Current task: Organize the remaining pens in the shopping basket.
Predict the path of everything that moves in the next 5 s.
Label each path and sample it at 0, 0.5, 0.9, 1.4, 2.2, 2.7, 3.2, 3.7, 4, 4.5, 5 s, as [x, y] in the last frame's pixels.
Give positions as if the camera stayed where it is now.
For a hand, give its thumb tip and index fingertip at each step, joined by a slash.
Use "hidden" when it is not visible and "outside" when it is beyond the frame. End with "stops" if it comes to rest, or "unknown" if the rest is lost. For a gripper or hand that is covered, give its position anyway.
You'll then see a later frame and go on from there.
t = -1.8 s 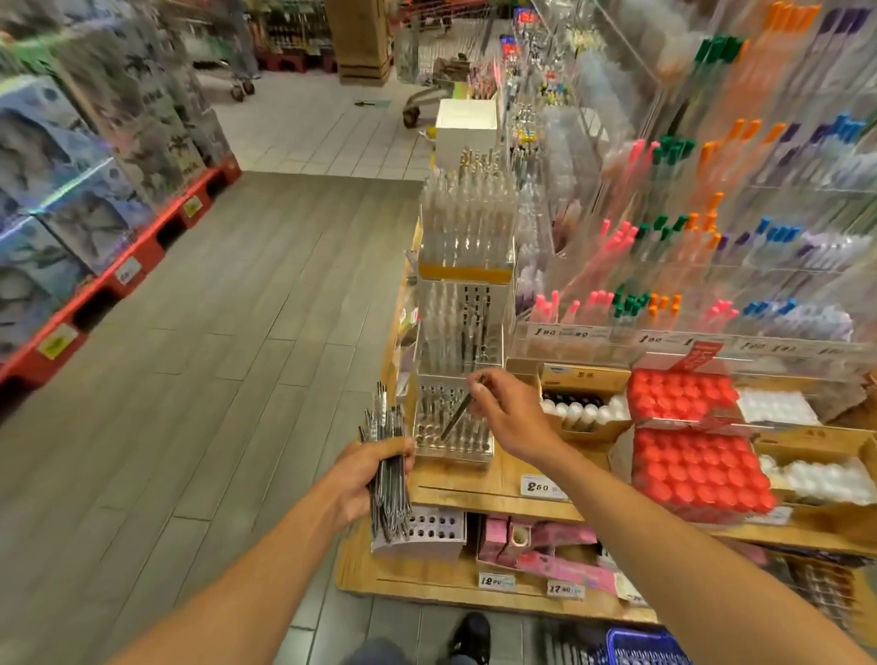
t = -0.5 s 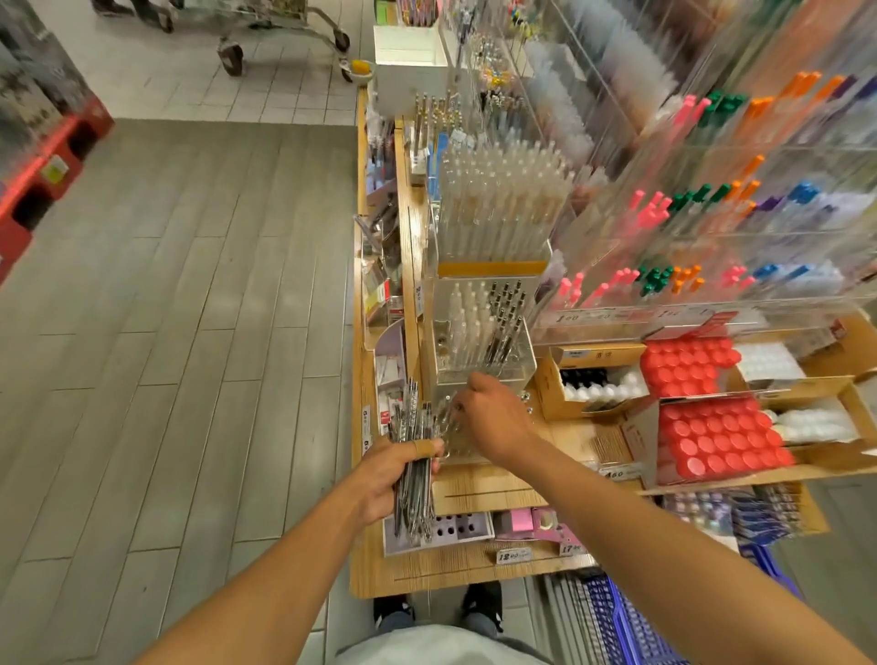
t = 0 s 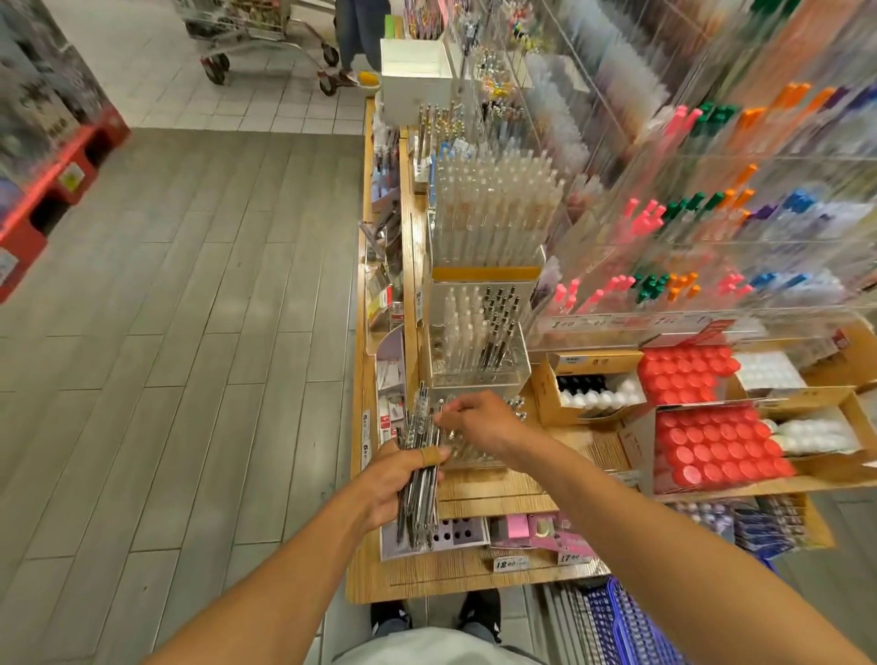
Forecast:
bundle of silver-black pens: [418, 477] [402, 485] [397, 494] [396, 488] [413, 487] [409, 484] [410, 488] [413, 486] [420, 484] [396, 491] [405, 487]
silver-black pen: hidden [467, 419] [444, 419] hidden hidden hidden hidden hidden hidden hidden hidden
left hand: [454, 457]/[451, 454] [424, 464]/[429, 465] [416, 470]/[420, 471] [421, 467]/[424, 468] [446, 467]/[439, 455] [433, 462]/[440, 466] [432, 472]/[434, 473] [443, 471]/[428, 466] [448, 464]/[451, 465] [419, 472]/[422, 471] [430, 470]/[428, 465]
right hand: [432, 415]/[437, 422] [484, 393]/[490, 389] [448, 408]/[453, 408] [446, 411]/[447, 412] [430, 439]/[427, 440] [491, 380]/[492, 380] [466, 415]/[473, 414] [448, 425]/[446, 414] [443, 422]/[429, 416] [463, 401]/[473, 405] [453, 426]/[460, 424]

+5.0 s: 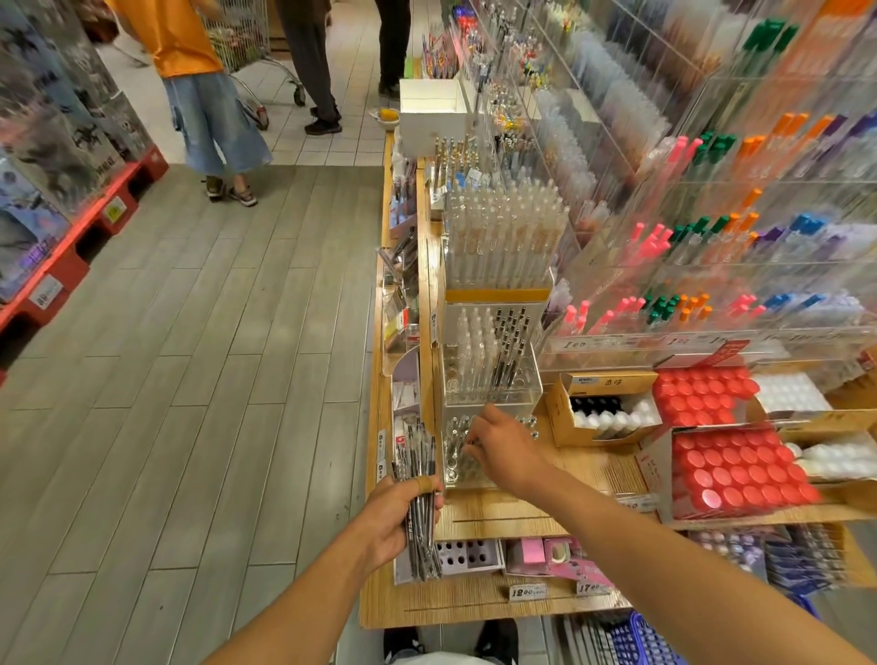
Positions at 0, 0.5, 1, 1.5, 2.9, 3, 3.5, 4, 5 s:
bundle of silver-black pens: [418, 503] [423, 500] [416, 503] [409, 510] [436, 514] [433, 523] [444, 533] [450, 540] [475, 535]
silver-black pen: hidden hidden hidden hidden [481, 473] [526, 463] [535, 461] hidden hidden
left hand: [443, 486]/[441, 482] [450, 485]/[449, 478] [438, 482]/[442, 484] [424, 487]/[426, 484] [460, 495]/[464, 487] [461, 502]/[463, 491] [475, 522]/[474, 502] [480, 534]/[468, 512] [509, 508]/[503, 495]
right hand: [466, 444]/[472, 442] [455, 438]/[453, 436] [474, 409]/[476, 411] [462, 437]/[467, 434] [492, 427]/[488, 429] [516, 419]/[513, 425] [547, 442]/[555, 444] [529, 456]/[526, 450] [532, 442]/[530, 440]

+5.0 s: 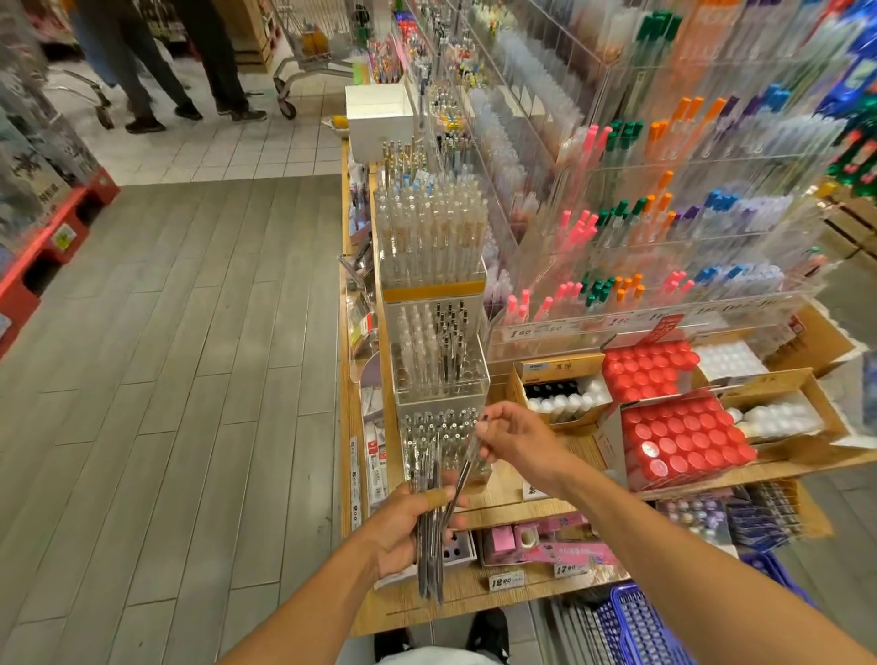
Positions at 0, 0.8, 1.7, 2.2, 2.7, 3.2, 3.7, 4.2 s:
bundle of silver-black pens: [429, 528] [419, 528] [416, 536] [417, 527] [417, 523] [416, 519] [408, 530] [412, 534]
silver-black pen: [463, 473] [475, 448] hidden hidden hidden hidden hidden hidden
silver-black pen: hidden hidden [458, 467] [470, 445] hidden hidden hidden hidden
silver-black pen: hidden hidden hidden hidden hidden hidden [444, 483] [459, 450]
left hand: [459, 497]/[457, 486] [439, 490]/[449, 486] [444, 494]/[430, 489] [436, 496]/[421, 487] [444, 493]/[432, 490] [447, 485]/[432, 480] [430, 486]/[417, 489] [425, 494]/[420, 492]
right hand: [478, 431]/[477, 429] [474, 446]/[482, 440] [481, 414]/[477, 412] [470, 434]/[467, 428] [467, 447]/[459, 446] [442, 455]/[442, 454] [459, 429]/[457, 435] [463, 428]/[461, 426]

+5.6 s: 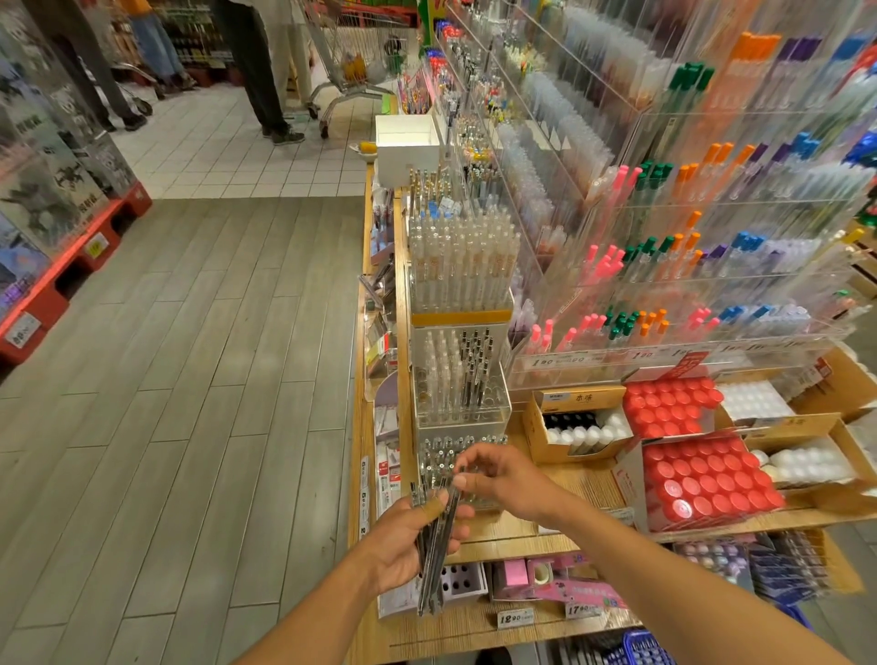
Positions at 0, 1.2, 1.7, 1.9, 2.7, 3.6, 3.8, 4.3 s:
silver-black pen: [447, 521] [462, 479] hidden hidden hidden hidden hidden hidden
silver-black pen: hidden hidden hidden hidden [441, 502] [450, 474] hidden hidden
left hand: [452, 497]/[462, 504] [427, 504]/[437, 510] [427, 499]/[431, 505] [432, 492]/[442, 500] [428, 488]/[442, 495] [419, 509]/[427, 510] [419, 502]/[427, 501] [436, 502]/[445, 497]
right hand: [453, 482]/[453, 475] [466, 467]/[464, 462] [465, 483]/[461, 483] [454, 480]/[449, 471] [455, 448]/[458, 454] [451, 463]/[454, 463] [448, 465]/[451, 464] [440, 479]/[447, 473]

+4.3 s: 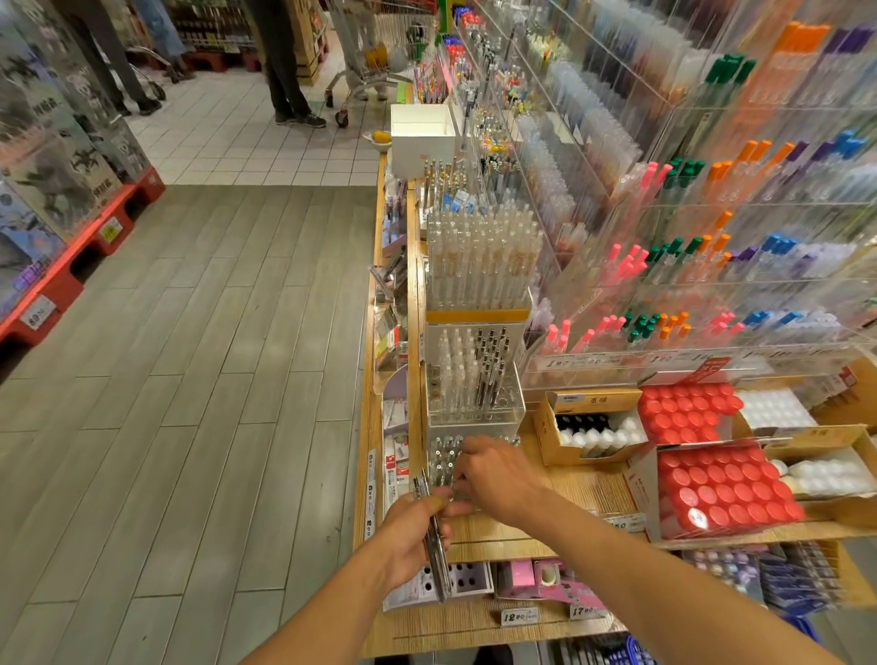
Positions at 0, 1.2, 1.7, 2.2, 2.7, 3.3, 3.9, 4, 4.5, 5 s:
bundle of silver-black pens: [433, 542] [427, 561] [416, 569] [412, 559] [439, 560] hidden hidden hidden hidden hidden
left hand: [446, 502]/[455, 497] [438, 508]/[445, 510] [427, 517]/[429, 521] [425, 510]/[428, 514] [461, 522]/[468, 509] [429, 477]/[429, 470] [430, 478]/[431, 465] [431, 480]/[433, 465] [432, 506]/[439, 487] [435, 491]/[439, 471]
right hand: [451, 479]/[458, 473] [461, 443]/[467, 440] [454, 469]/[458, 461] [454, 475]/[449, 471] [438, 501]/[434, 494] [459, 457]/[460, 445] [518, 461]/[521, 453] [516, 461]/[519, 455] [512, 471]/[523, 468] [512, 472]/[520, 468]

